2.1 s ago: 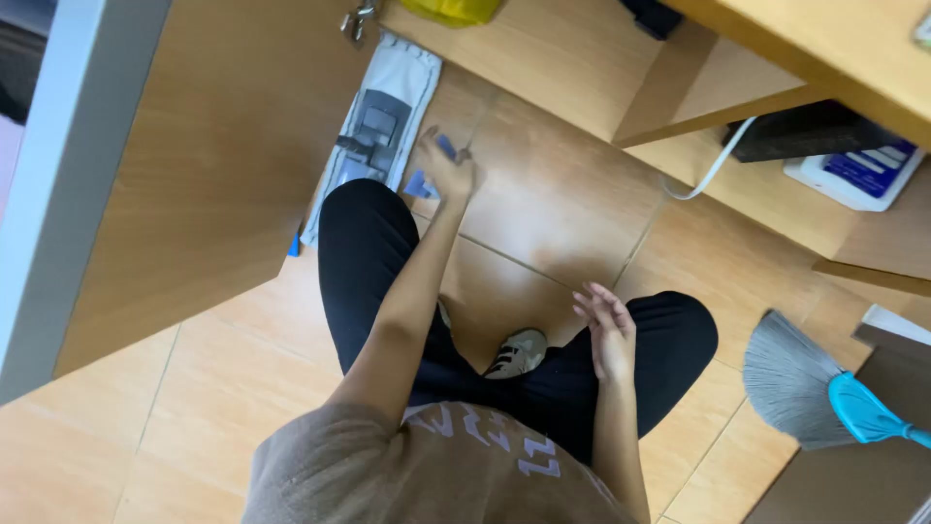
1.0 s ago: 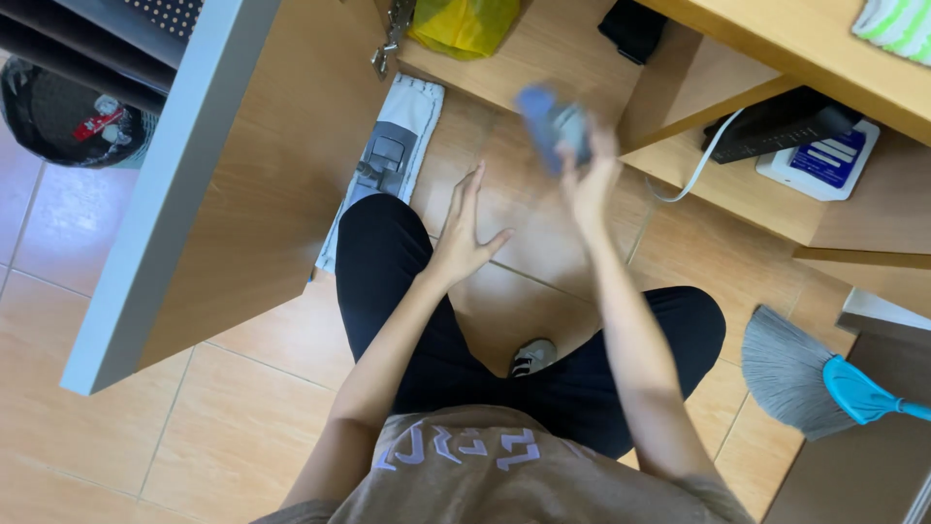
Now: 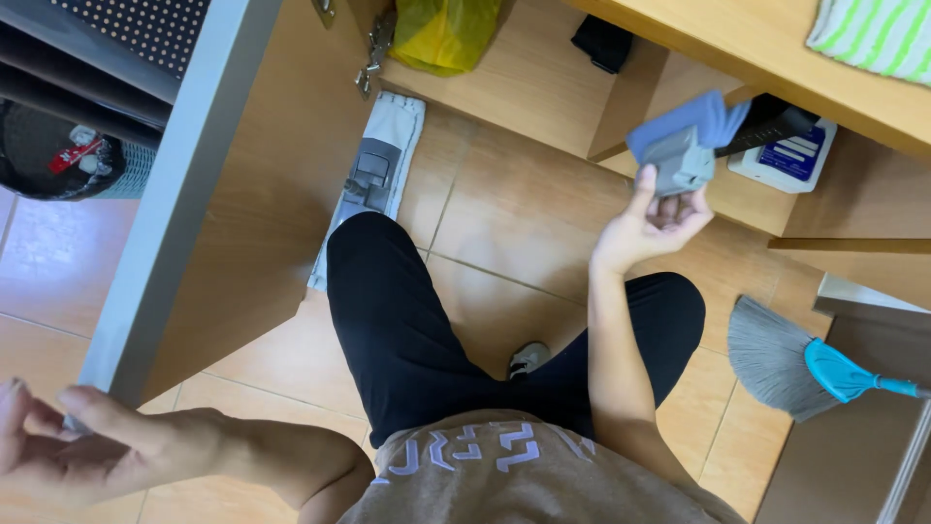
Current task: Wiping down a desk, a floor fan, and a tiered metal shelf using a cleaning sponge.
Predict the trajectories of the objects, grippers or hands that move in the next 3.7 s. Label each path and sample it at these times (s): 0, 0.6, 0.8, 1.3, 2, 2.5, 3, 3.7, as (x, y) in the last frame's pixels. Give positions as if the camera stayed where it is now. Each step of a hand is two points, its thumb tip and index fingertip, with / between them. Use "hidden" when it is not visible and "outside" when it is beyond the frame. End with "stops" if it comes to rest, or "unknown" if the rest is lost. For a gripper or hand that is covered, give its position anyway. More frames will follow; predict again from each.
blue cleaning sponge with grey holder: (684, 146) (717, 183) (612, 143) (562, 121) (584, 105) (592, 116) (680, 131) (386, 141)
wooden cabinet door with grey edge: (233, 196) (236, 193) (224, 192) (228, 192) (281, 198) (256, 105) (283, 60) (178, 69)
left hand: (55, 406)/(13, 406) (73, 369)/(90, 371) (61, 366)/(80, 363) (44, 370)/(65, 375) (204, 418)/(196, 369) (407, 340)/(350, 378) (531, 95)/(515, 144) (437, 239)/(313, 60)
right hand: (649, 172)/(689, 179) (722, 221)/(739, 215) (604, 191)/(655, 166) (578, 169)/(605, 140) (602, 143)/(618, 117) (612, 150)/(629, 119) (690, 173)/(736, 123) (412, 195)/(460, 145)

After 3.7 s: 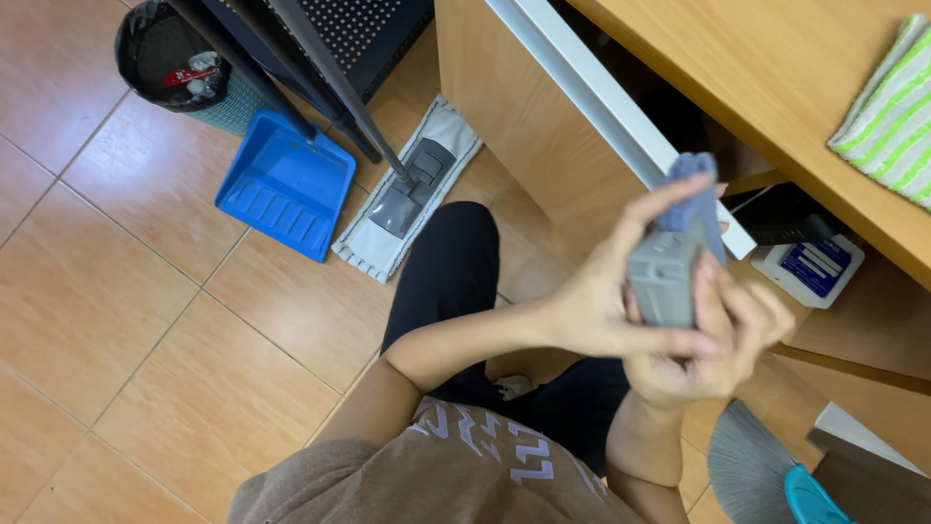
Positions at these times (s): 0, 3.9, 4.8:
wooden cabinet door with grey edge: (567, 138) (595, 84) (588, 93)
right hand: (644, 295)/(727, 284) (670, 216)/(673, 206) (671, 212)/(676, 204)

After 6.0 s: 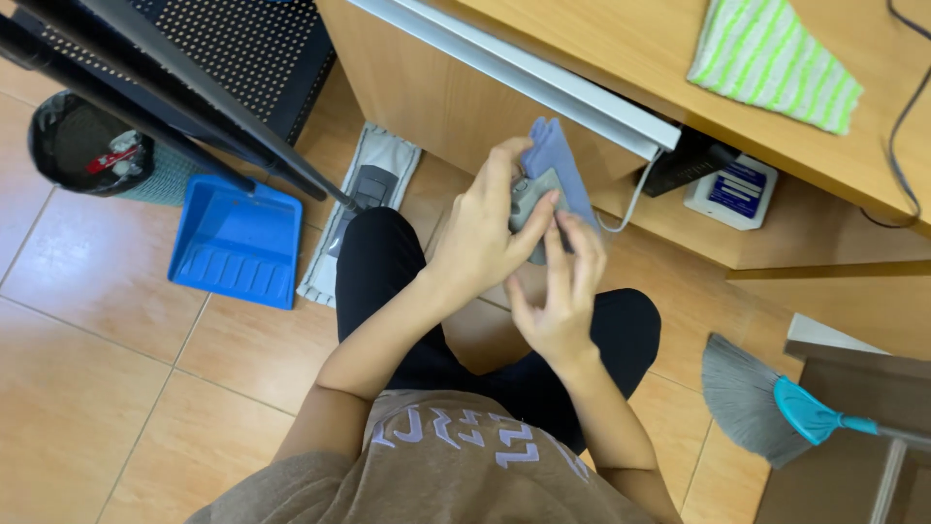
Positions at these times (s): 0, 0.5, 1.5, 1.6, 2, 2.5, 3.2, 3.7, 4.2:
blue cleaning sponge with grey holder: (548, 196) (651, 221) (673, 216) (635, 191) (632, 219) (709, 213) (518, 143) (568, 107) (649, 165)
wooden cabinet door with grey edge: (473, 95) (511, 95) (538, 81) (541, 91) stops
left hand: (552, 195)/(521, 141) (616, 195)/(663, 106) (580, 120)/(636, 43) (580, 120)/(634, 44) (584, 123)/(640, 40) (536, 96)/(580, 23) (489, 66)/(545, 17) (428, 32)/(443, 6) (427, 42)/outside
right hand: (514, 265)/(552, 222) (622, 254)/(680, 232) (638, 243)/(690, 234) (607, 224)/(648, 206) (600, 243)/(648, 234) (636, 219)/(684, 225) (517, 189)/(551, 154) (557, 160)/(546, 96) (630, 206)/(628, 155)

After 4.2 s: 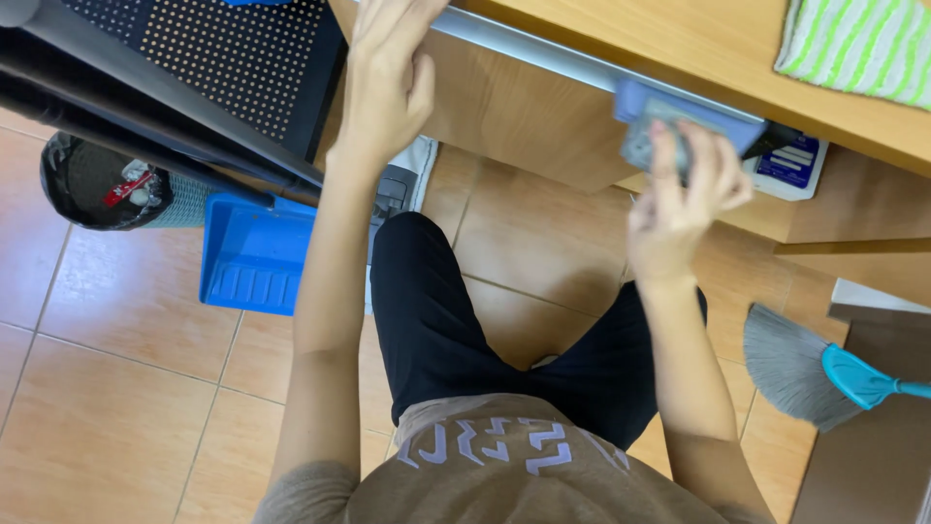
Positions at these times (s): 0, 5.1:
blue cleaning sponge with grey holder: (676, 128) (815, 38)
flat mop with grey handle: (397, 189) (441, 152)
left hand: (411, 52)/outside outside
right hand: (662, 174)/(651, 123) (810, 108)/(780, 56)

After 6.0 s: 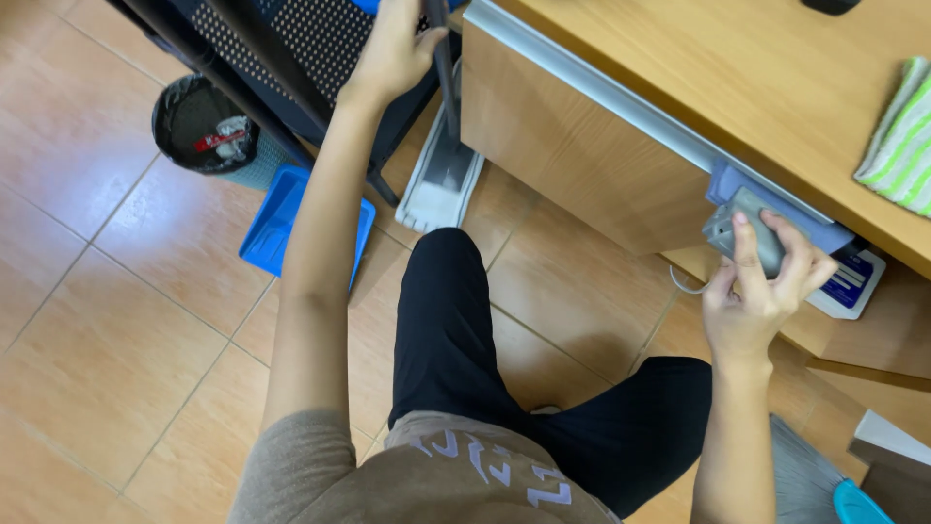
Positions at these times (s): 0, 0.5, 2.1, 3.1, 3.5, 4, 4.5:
blue cleaning sponge with grey holder: (761, 221) (771, 220) (685, 157) (721, 293) (793, 186) (664, 134) (720, 209)
flat mop with grey handle: (449, 157) (457, 173) hidden outside outside outside outside
left hand: (443, 30)/outside (447, 19)/(448, 9) unknown
right hand: (743, 265)/(731, 222) (749, 265)/(739, 222) (682, 199)/(670, 148) (739, 329)/(746, 259) (799, 218)/(845, 120) (665, 169)/(707, 76) (726, 223)/(756, 152)

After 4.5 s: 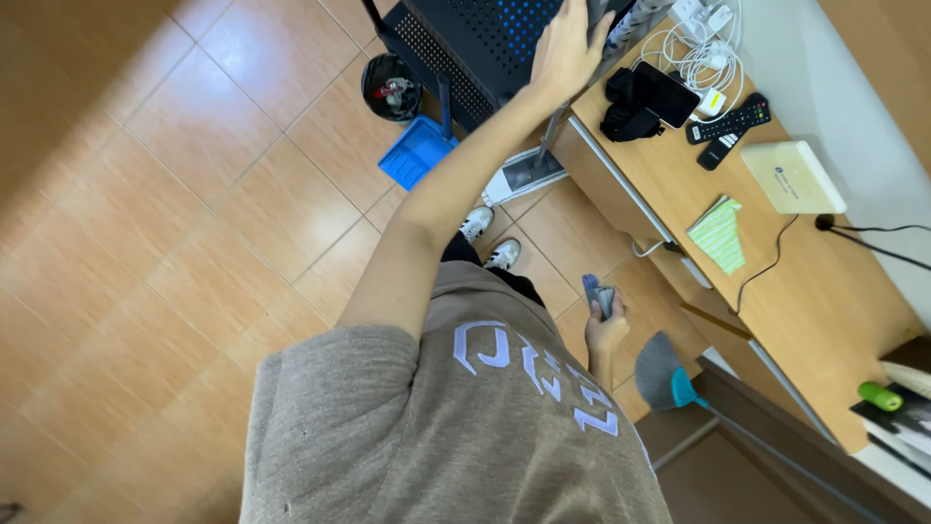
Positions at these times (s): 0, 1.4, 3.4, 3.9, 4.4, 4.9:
blue cleaning sponge with grey holder: (598, 295) (546, 11) hidden outside outside outside
flat mop with grey handle: (532, 169) (621, 148) stops
left hand: (612, 13)/outside (337, 122)/(300, 80) outside outside outside (305, 8)/outside
right hand: (597, 301)/(618, 283) (546, 38)/outside unknown

